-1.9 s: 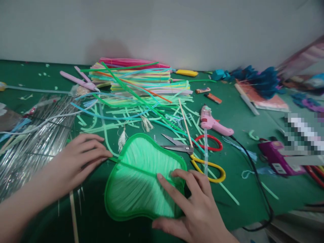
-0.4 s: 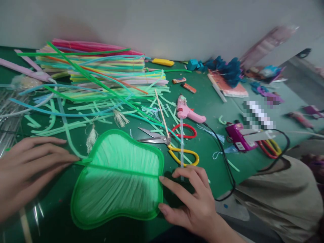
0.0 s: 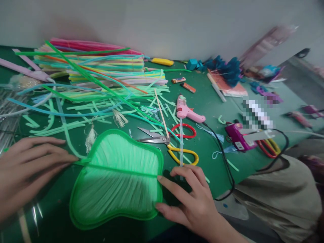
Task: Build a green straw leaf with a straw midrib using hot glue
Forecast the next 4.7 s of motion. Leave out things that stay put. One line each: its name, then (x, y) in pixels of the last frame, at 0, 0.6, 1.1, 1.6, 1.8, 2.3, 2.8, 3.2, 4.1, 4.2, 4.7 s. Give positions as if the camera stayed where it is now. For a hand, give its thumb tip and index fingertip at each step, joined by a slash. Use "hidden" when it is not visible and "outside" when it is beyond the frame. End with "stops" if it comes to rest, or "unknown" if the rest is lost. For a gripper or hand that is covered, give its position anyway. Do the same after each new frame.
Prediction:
right hand: (161, 201)/(162, 179) (160, 204)/(160, 179) (150, 214)/(149, 179) (146, 215)/(145, 176) unknown

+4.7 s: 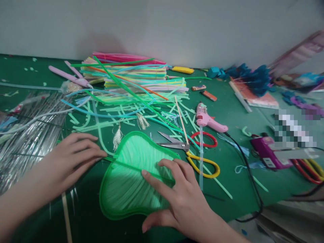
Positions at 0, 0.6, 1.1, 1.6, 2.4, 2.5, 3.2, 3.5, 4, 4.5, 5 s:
left hand: (94, 157)/(108, 156) (94, 157)/(107, 155) (95, 155)/(107, 155) (97, 156)/(107, 156) (97, 156)/(107, 154) (97, 156)/(107, 154) (96, 158)/(108, 148) (100, 163)/(107, 149) (109, 164)/(117, 154) (104, 162)/(112, 144) (149, 216)/(156, 178)
right hand: (141, 235)/(145, 172) (136, 231)/(140, 170) (130, 233)/(135, 169) (119, 228)/(126, 164) (110, 227)/(116, 159) (109, 229)/(117, 159) (126, 240)/(132, 168) (128, 238)/(133, 167) (147, 236)/(147, 171) (164, 223)/(168, 175) (197, 185)/(193, 188)

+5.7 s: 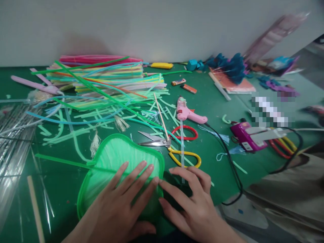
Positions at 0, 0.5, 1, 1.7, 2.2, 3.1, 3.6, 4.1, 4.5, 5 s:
green straw leaf: (122, 179) (122, 179) (125, 184) (109, 180) (89, 173) (99, 170) (94, 173) (79, 197) hidden (60, 234)
scissors with red and yellow handles: (169, 146) (169, 146) (169, 146) (169, 146) (169, 146) (172, 149) (182, 149) (199, 148) (232, 147) (193, 160)
left hand: (152, 225)/(158, 181) (159, 230)/(161, 182) (100, 210)/(99, 200) (37, 223)/(65, 181) (61, 163)/(77, 146) (80, 160)/(91, 146) (72, 162)/(84, 145) (20, 199)/(74, 145) unknown
right hand: (166, 195)/(162, 184) (179, 192)/(176, 183) (180, 193)/(173, 181) (157, 198)/(153, 204) (207, 166)/(201, 159) (196, 156)/(187, 156) unknown

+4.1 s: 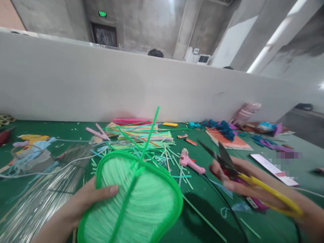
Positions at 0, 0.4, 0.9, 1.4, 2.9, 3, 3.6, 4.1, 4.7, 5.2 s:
green straw leaf: (129, 201) (127, 203) (133, 205) (133, 209) (108, 197) (106, 197) (117, 196) (118, 194) (123, 177) (125, 160)
scissors with red and yellow handles: (194, 184) (203, 180) (185, 184) (187, 183) (150, 178) (149, 177) (150, 183) (152, 192) stops
left hand: (121, 187)/(124, 172) (123, 189)/(136, 171) (130, 187)/(142, 174) (138, 188)/(147, 164) (104, 181)/(112, 150) (105, 180)/(111, 149) (123, 177)/(123, 148) (122, 173)/(125, 150) (122, 155)/(122, 148) (104, 145)/(115, 142)

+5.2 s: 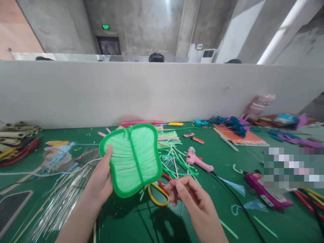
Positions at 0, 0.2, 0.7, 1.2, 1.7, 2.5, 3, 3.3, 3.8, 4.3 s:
green straw leaf: (134, 159) (136, 164) (133, 159) (147, 144) (137, 156) (152, 150) (159, 148) (166, 145) (151, 150) (164, 145)
left hand: (115, 146)/(124, 144) (116, 151)/(127, 148) (109, 153)/(125, 145) (105, 152)/(113, 143) (123, 161)/(137, 158) (142, 168)/(139, 184) (115, 156)/(116, 158) (126, 161)/(124, 158) (157, 174)/(161, 176) (144, 172)/(142, 174)
right hand: (177, 182)/(171, 190) (170, 189)/(169, 194) (152, 196)/(148, 186) (162, 179)/(156, 181) (151, 190)/(146, 193) (163, 180)/(158, 181) (170, 180)/(162, 180) (174, 179)/(165, 178) (162, 187)/(155, 185) (170, 183)/(163, 181)

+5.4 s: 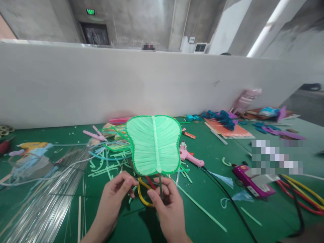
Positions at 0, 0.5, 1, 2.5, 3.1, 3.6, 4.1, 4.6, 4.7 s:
green straw leaf: (154, 144) (154, 145) (145, 148) (135, 150) (132, 156) (129, 154) (130, 155) (149, 170) (152, 172)
left hand: (133, 176)/(134, 184) (74, 160)/(75, 173) (151, 182)/(149, 178) (143, 181)/(139, 186) (136, 180)/(133, 179) (134, 180)/(131, 165) (133, 181)/(129, 167) (132, 180)/(128, 166) (128, 175)/(118, 156)
right hand: (149, 188)/(153, 183) (151, 185)/(152, 182) (147, 192)/(146, 186) (141, 198)/(141, 189) (155, 180)/(152, 179) (153, 182)/(149, 185) (151, 183)/(154, 193) (173, 161)/(170, 156) (175, 163)/(172, 159)

